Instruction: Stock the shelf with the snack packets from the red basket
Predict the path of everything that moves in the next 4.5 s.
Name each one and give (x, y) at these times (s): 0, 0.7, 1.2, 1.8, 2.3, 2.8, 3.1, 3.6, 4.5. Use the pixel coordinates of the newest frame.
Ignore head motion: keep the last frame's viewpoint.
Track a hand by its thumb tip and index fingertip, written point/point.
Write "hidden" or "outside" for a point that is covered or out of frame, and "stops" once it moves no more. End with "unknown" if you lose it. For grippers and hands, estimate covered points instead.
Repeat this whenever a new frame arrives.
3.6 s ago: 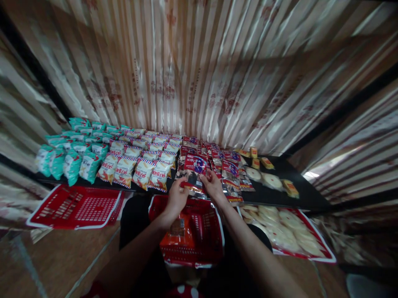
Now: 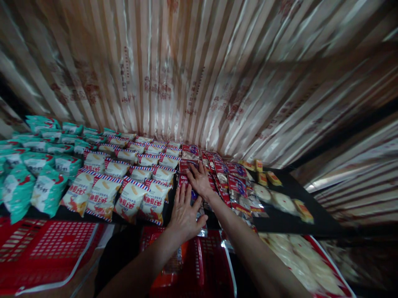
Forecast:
red and silver foil snack packet: (194, 207) (198, 214) stops
red and silver foil snack packet: hidden (239, 193) (240, 197) (255, 201) (244, 265) (250, 287) (224, 219) (203, 168) (189, 157)
left hand: (207, 217)/(203, 197) (235, 260)/(242, 248) (243, 297)/(253, 284) outside/(255, 292) outside/(253, 295) outside (222, 249)/(215, 221) (201, 193)/(205, 182) (193, 181)/(196, 171)
right hand: (188, 172)/(189, 164) (232, 204)/(237, 196) (238, 208)/(246, 200) (268, 219)/(271, 210) outside/(270, 286) outside/(263, 279) (246, 237)/(238, 218) (211, 169)/(211, 163) (196, 162)/(197, 156)

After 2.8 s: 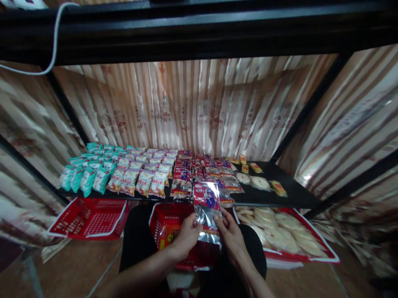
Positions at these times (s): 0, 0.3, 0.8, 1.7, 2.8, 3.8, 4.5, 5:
red and silver foil snack packet: (207, 210) (199, 185) (191, 161) (183, 157) stops
red and silver foil snack packet: hidden hidden hidden hidden (217, 187) hidden (221, 197) (203, 184)
left hand: (201, 226)/(205, 217) (194, 196)/(192, 185) (187, 174)/(190, 168) (184, 170)/(186, 164) (212, 216)/(213, 207) (211, 216)/(214, 212) (221, 203)/(219, 198) (200, 188)/(199, 182)
right hand: (215, 215)/(216, 207) (205, 187)/(208, 184) (194, 160)/(196, 158) (187, 159)/(189, 156) (227, 196)/(227, 193) unknown

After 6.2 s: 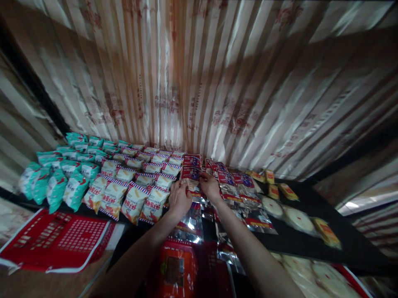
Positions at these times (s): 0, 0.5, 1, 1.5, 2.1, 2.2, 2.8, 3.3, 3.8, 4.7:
red and silver foil snack packet: hidden hidden hidden (228, 242) (233, 268) (239, 278) (235, 270) (195, 209) (189, 205) (188, 204)
left hand: (187, 192)/(187, 185) (187, 192)/(187, 184) (213, 222)/(217, 216) (223, 273)/(224, 252) (226, 275)/(216, 261) (230, 286)/(217, 265) (222, 292)/(215, 260) (184, 222)/(184, 207) (177, 219)/(180, 210) (177, 217)/(179, 207)
right hand: (202, 178)/(199, 174) (199, 178)/(198, 173) (221, 205)/(218, 199) (244, 253)/(244, 241) outside/(249, 275) outside/(253, 288) (254, 292)/(244, 270) (203, 211)/(205, 202) (198, 210)/(200, 199) (197, 214)/(196, 204)

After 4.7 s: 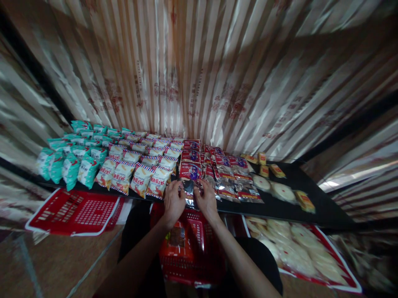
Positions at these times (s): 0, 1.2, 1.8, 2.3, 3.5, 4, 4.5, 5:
red and silver foil snack packet: hidden (227, 179) (227, 172) (230, 180) (233, 217) (207, 155) (195, 146) (194, 148)
left hand: (180, 190)/(182, 183) (219, 227)/(228, 224) (216, 225)/(222, 223) (224, 227)/(227, 224) (222, 225)/(223, 219) (198, 174)/(196, 164) (191, 159)/(193, 153) (193, 160)/(197, 154)
right hand: (197, 187)/(197, 181) (232, 198)/(229, 189) (229, 178)/(235, 172) (237, 188)/(240, 186) (244, 208)/(242, 198) (211, 149)/(215, 141) (201, 142)/(201, 134) (200, 145)/(196, 142)

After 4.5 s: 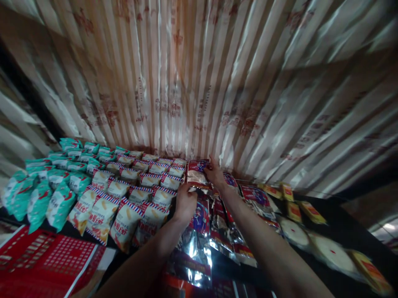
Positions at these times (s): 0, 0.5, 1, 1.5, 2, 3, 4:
red and silver foil snack packet: hidden hidden hidden hidden (249, 233) (248, 233) outside
left hand: (192, 194)/(195, 185) (195, 196)/(201, 187) (194, 197)/(200, 187) (222, 227)/(234, 224) (204, 201)/(201, 190) (250, 271)/(246, 249) outside/(263, 288)
right hand: (205, 168)/(205, 157) (204, 171)/(200, 166) (198, 168)/(199, 164) (234, 206)/(229, 197) (231, 202)/(220, 193) (245, 253)/(246, 237) outside

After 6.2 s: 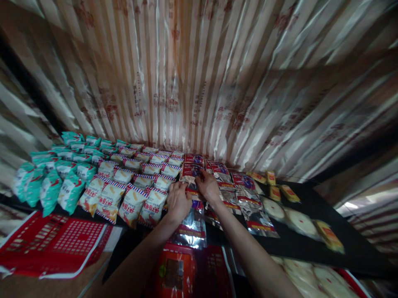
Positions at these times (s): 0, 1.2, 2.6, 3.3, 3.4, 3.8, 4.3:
red and silver foil snack packet: hidden (219, 212) (256, 278) (199, 204) (195, 203) (191, 200) (190, 201)
left hand: (186, 192)/(187, 184) (228, 244)/(231, 232) unknown
right hand: (198, 177)/(199, 169) (227, 221)/(222, 212) outside/(286, 284) (211, 208)/(209, 197) (206, 204)/(205, 194) (200, 202)/(199, 194) (200, 204)/(200, 195)

